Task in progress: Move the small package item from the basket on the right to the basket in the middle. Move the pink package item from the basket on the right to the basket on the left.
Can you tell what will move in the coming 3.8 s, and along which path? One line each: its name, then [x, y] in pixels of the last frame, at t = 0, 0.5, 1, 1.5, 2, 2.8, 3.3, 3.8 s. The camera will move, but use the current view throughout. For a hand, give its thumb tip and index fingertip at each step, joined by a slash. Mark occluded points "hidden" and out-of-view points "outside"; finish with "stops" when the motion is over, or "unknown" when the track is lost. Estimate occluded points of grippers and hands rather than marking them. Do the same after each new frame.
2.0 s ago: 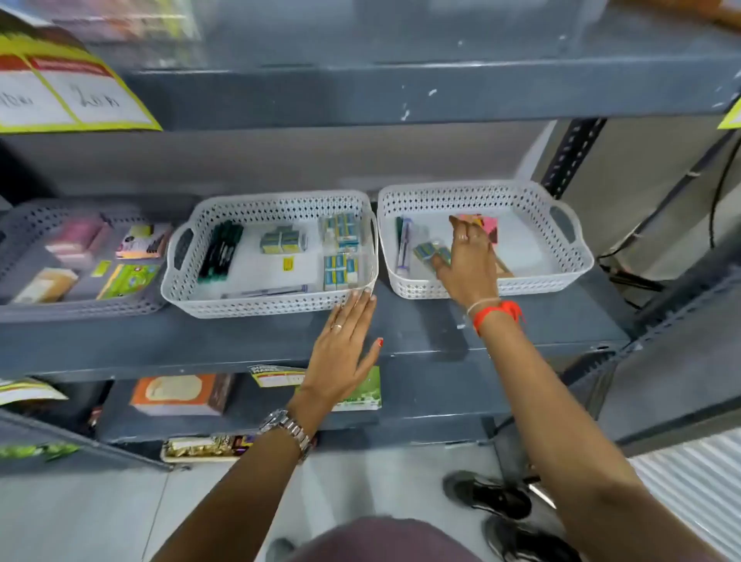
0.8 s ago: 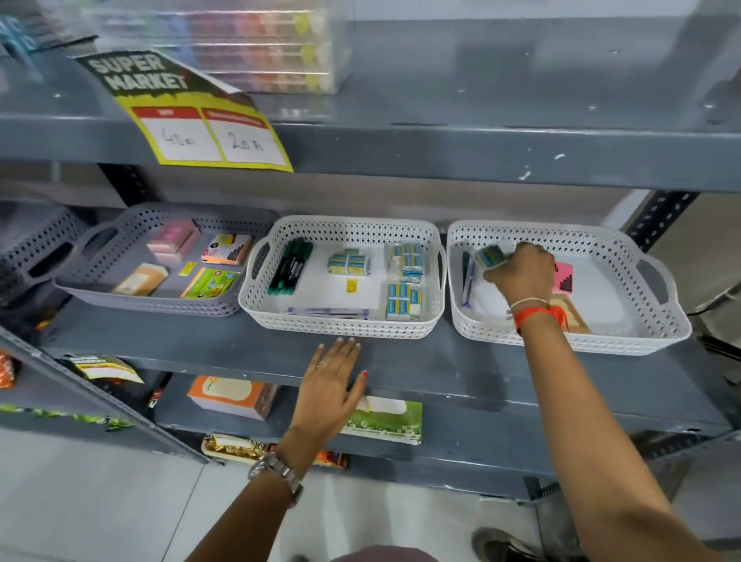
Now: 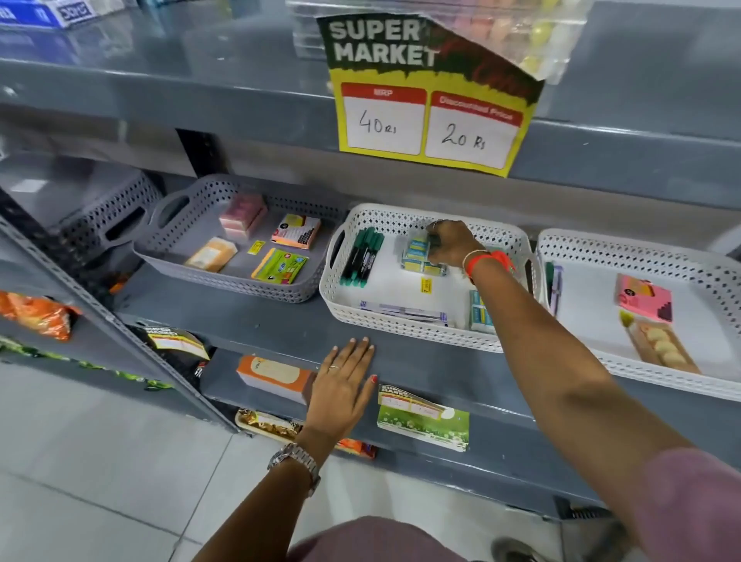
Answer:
purple pen in clear wrapper: [556, 290] [556, 290] [556, 290] [557, 285] [423, 262] [404, 313] stops
green and black marker: [549, 279] [549, 279] [549, 279] [549, 279] [549, 279] [549, 279] [548, 288] [515, 224]
left hand: [372, 369]/[370, 353] [372, 365]/[365, 350] [379, 361]/[367, 346] [380, 362]/[367, 345] [376, 364]/[365, 348] [374, 365]/[367, 348] [376, 364]/[367, 348] [332, 358]/[323, 343]
right hand: [431, 256]/[430, 244] [429, 267]/[423, 251] [564, 271]/[568, 279] [553, 296]/[569, 295] [446, 287]/[448, 274] [478, 258]/[468, 254] [546, 302]/[557, 300] [518, 251]/[515, 245]

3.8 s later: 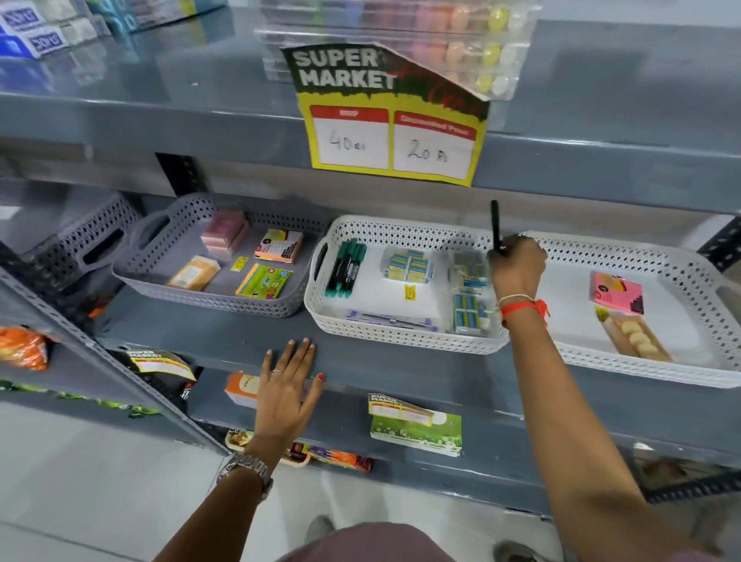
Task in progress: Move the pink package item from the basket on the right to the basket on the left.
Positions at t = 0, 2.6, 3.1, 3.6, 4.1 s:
green and black marker: [496, 227] [350, 262] stops
orange box of round cream erasers: [637, 337] [454, 250] [257, 251] [180, 269] [177, 264]
left hand: [321, 367]/[312, 353] [239, 350]/[233, 334] [161, 332]/[164, 326] [144, 331]/[158, 320] [148, 329]/[161, 319]
right hand: [499, 253]/[496, 247] [436, 238]/[461, 232] [235, 233]/[260, 239] [161, 249]/[190, 257] [214, 230]/[238, 235]

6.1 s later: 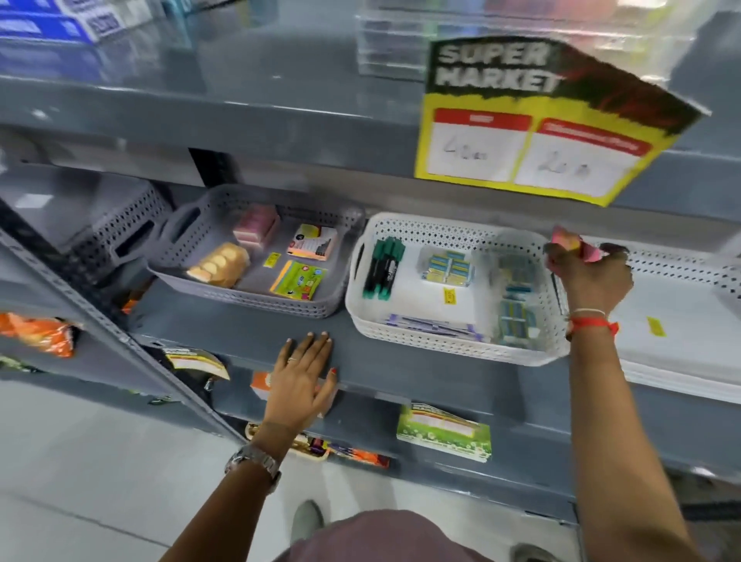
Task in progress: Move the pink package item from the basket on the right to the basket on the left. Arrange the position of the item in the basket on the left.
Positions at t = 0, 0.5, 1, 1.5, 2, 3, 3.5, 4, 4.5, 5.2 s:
pink sticky note pack: [577, 246] [317, 245] [283, 277] [289, 278] stops
left hand: [332, 364]/[326, 350] [237, 341]/[233, 323] [225, 340]/[227, 319] [233, 225]/[241, 248] [270, 235]/[281, 269] [269, 209]/[275, 224] [276, 220]/[287, 230] [207, 180]/[222, 194] [211, 181]/[246, 221] [201, 191]/[234, 232]
right hand: [546, 240]/[581, 253] [285, 239]/[325, 244] [258, 273]/[296, 269] [301, 244]/[311, 260] [313, 265]/[319, 272] [325, 248]/[316, 251] [327, 248]/[325, 247] [278, 225]/[264, 229] [261, 208]/[244, 228] [251, 216]/[239, 232]

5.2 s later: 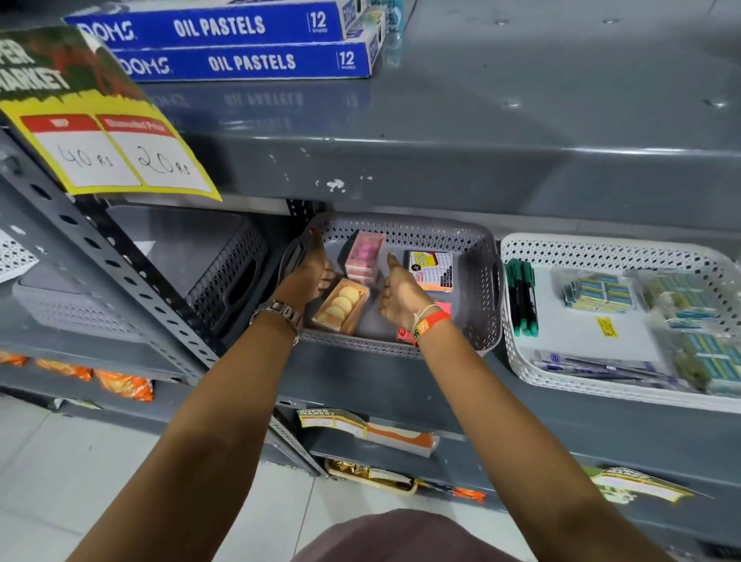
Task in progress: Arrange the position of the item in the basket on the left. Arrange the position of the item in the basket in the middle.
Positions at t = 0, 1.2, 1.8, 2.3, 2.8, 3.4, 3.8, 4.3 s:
purple pen in clear wrapper: [604, 367] [604, 367] [604, 367] [604, 367] [604, 367] [604, 367] [604, 367] [623, 371]
left hand: [319, 227]/[344, 267] [338, 236]/[355, 269] [505, 232]/[521, 264] [493, 241]/[522, 265] [547, 235]/[537, 255] [578, 250]/[560, 277] [575, 248]/[554, 274] [584, 332]/[575, 352]
right hand: [388, 253]/[364, 270] [414, 246]/[389, 260] [562, 275]/[546, 282] [544, 284]/[531, 295] [663, 277]/[633, 288] [643, 264]/[619, 278] [672, 264]/[641, 278] [626, 350]/[613, 352]

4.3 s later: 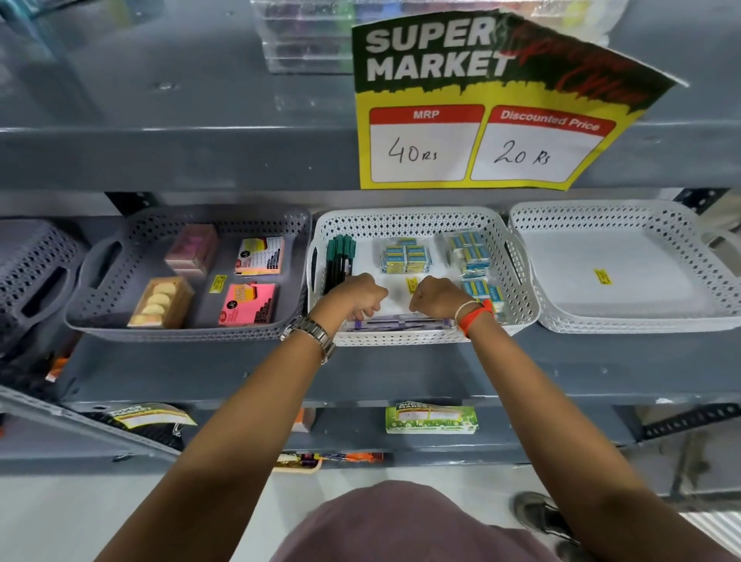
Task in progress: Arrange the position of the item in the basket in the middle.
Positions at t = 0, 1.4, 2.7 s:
purple pen in clear wrapper: [396, 321] [449, 328] [449, 328]
left hand: [383, 293]/[379, 312] [445, 248]/[448, 289] [462, 219]/[453, 241]
right hand: [416, 303]/[415, 307] [492, 257]/[490, 270] [497, 225]/[480, 237]

